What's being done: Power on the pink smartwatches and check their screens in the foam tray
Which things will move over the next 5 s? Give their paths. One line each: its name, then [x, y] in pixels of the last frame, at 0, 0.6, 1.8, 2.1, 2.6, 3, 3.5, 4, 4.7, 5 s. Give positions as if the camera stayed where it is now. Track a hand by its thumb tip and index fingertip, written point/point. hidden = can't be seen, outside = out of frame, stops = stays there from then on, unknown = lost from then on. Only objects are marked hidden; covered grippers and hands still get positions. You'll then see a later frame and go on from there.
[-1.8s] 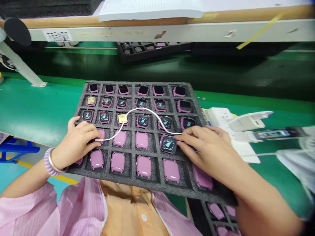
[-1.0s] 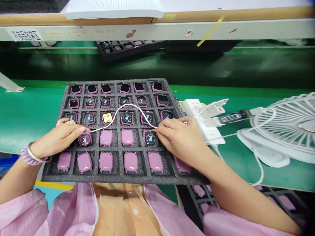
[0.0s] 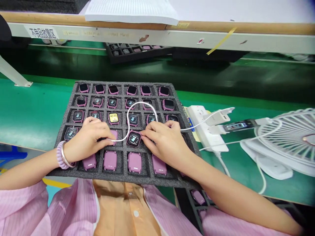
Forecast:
white charging cable: [142, 102] [147, 99] [149, 99] [150, 100] [150, 100] [152, 101] [153, 148] [135, 126] [138, 124] [138, 125]
white charging cable with USB tester: [236, 142] [237, 142] [234, 142] [234, 142] [239, 144] [245, 147] [233, 157] [249, 156] [258, 148] [260, 148]
pink smartwatch: [70, 160] [70, 160] [70, 160] [70, 160] [70, 160] [70, 160] [71, 157] [67, 145] [65, 155] [66, 154]
left hand: [113, 139]/[113, 141] [115, 130]/[116, 133] [111, 139]/[117, 135] [112, 139]/[117, 135] [113, 130]/[116, 135] [114, 129]/[113, 131] [67, 167]/[70, 167] [62, 152]/[63, 141] [64, 150]/[68, 146] [66, 151]/[68, 146]
right hand: [143, 132]/[140, 137] [142, 133]/[140, 137] [143, 132]/[141, 138] [142, 132]/[141, 138] [142, 132]/[142, 138] [142, 128]/[142, 135] [207, 178]/[199, 170] [208, 176]/[192, 171] [203, 161]/[188, 158] [201, 158]/[187, 157]

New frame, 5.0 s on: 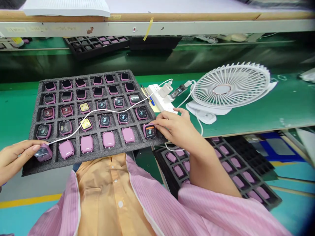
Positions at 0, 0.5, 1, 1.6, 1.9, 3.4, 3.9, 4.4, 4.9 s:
white charging cable: [108, 111] [108, 111] [113, 114] [113, 115] [112, 116] [113, 108] [114, 108] [111, 104] [115, 103]
white charging cable with USB tester: [183, 103] [182, 102] [171, 112] [161, 118] [161, 118] [168, 111] [167, 111] [165, 110] [158, 123]
left hand: [40, 147]/[45, 146] [45, 147]/[48, 146] [43, 146]/[52, 147] [48, 156]/[52, 149] [52, 158]/[52, 149] [67, 142]/[71, 148] [68, 141]/[72, 147] [78, 143]/[79, 145] [88, 141]/[86, 139]
right hand: [156, 123]/[148, 126] [147, 130]/[141, 133] [134, 129]/[132, 131] [130, 132]/[131, 131] [131, 132]/[131, 132] [116, 132]/[115, 137] [115, 132]/[114, 137] [120, 127]/[120, 132] [122, 138]/[120, 141]

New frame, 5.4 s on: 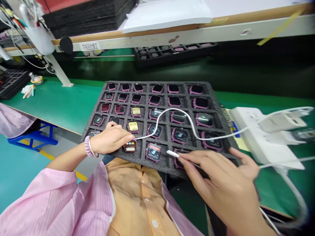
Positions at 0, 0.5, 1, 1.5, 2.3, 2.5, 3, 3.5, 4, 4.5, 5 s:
white charging cable: [187, 115] [188, 114] [194, 114] [196, 113] [194, 113] [195, 113] [194, 113] [195, 114] [217, 106] [252, 167] [252, 167]
white charging cable with USB tester: [285, 164] outside outside outside outside outside [291, 223] [274, 221] [260, 218] [255, 212] [257, 213]
pink smartwatch: [129, 146] [127, 145] [128, 142] [126, 142] [125, 142] [126, 142] [124, 141] [129, 143] [130, 141] stops
pink smartwatch: hidden hidden hidden [249, 139] [246, 148] [258, 147] [242, 158] [242, 158] [244, 152] [242, 149] [246, 152]
left hand: [135, 137]/[131, 146] [134, 137]/[134, 142] [136, 138]/[130, 137] [129, 137]/[129, 136] [125, 136]/[129, 138] [124, 135]/[130, 138] [122, 135]/[128, 138] [131, 139]/[129, 136] [142, 159]/[148, 167] [148, 172]/[155, 170] [159, 180]/[165, 177]
right hand: [186, 158]/[181, 160] [243, 160]/[235, 160] [250, 129]/[240, 124] [236, 137]/[234, 132] [243, 152]/[247, 140] [268, 157]/[256, 140] [289, 158]/[271, 153] [261, 168]/[242, 163] [257, 158]/[244, 157] [264, 155]/[248, 154] [266, 159]/[252, 156]

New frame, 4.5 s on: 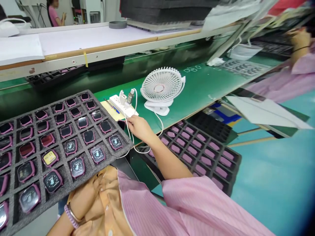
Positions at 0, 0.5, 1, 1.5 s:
white charging cable with USB tester: [142, 152] [142, 152] [140, 145] [161, 127]
left hand: [99, 182]/[103, 174] [101, 185]/[104, 177] [82, 195]/[88, 200] [70, 186]/[68, 182]
right hand: [128, 122]/[126, 124] [129, 123]/[127, 124] [144, 116]/[139, 116] [125, 130]/[117, 125]

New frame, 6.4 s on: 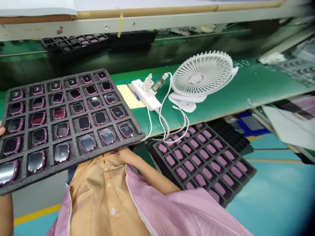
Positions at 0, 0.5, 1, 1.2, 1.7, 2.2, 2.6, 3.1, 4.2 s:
black foam tray of watches: [66, 121] [62, 119] [68, 118] [66, 121] [72, 116] stops
pink smartwatch: [17, 94] [17, 94] [17, 94] [17, 94] [19, 95] [22, 96] [10, 79] [28, 70] [21, 67]
pink smartwatch: [38, 89] [38, 89] [38, 89] [38, 89] [39, 94] [40, 97] [42, 77] [46, 65] [40, 66]
right hand: [111, 154]/[110, 154] [158, 101]/[144, 105] unknown

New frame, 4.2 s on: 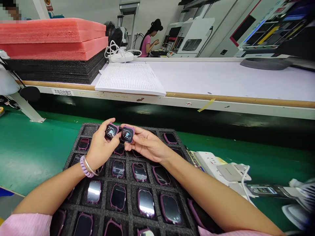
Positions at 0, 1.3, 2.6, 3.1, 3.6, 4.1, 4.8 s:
pink smartwatch: [111, 131] [113, 132] [114, 132] [113, 130] [119, 129] [121, 131] [122, 131]
left hand: [119, 134]/[116, 120] [120, 135]/[115, 121] [120, 135]/[116, 120] [118, 126]/[113, 120] [118, 130]/[116, 122] [122, 135]/[118, 126] [121, 137]/[118, 126]
right hand: [132, 137]/[121, 127] [133, 140]/[122, 128] [133, 140]/[121, 128] [131, 129]/[125, 124] [130, 134]/[126, 125] [130, 136]/[126, 127] [130, 140]/[126, 126]

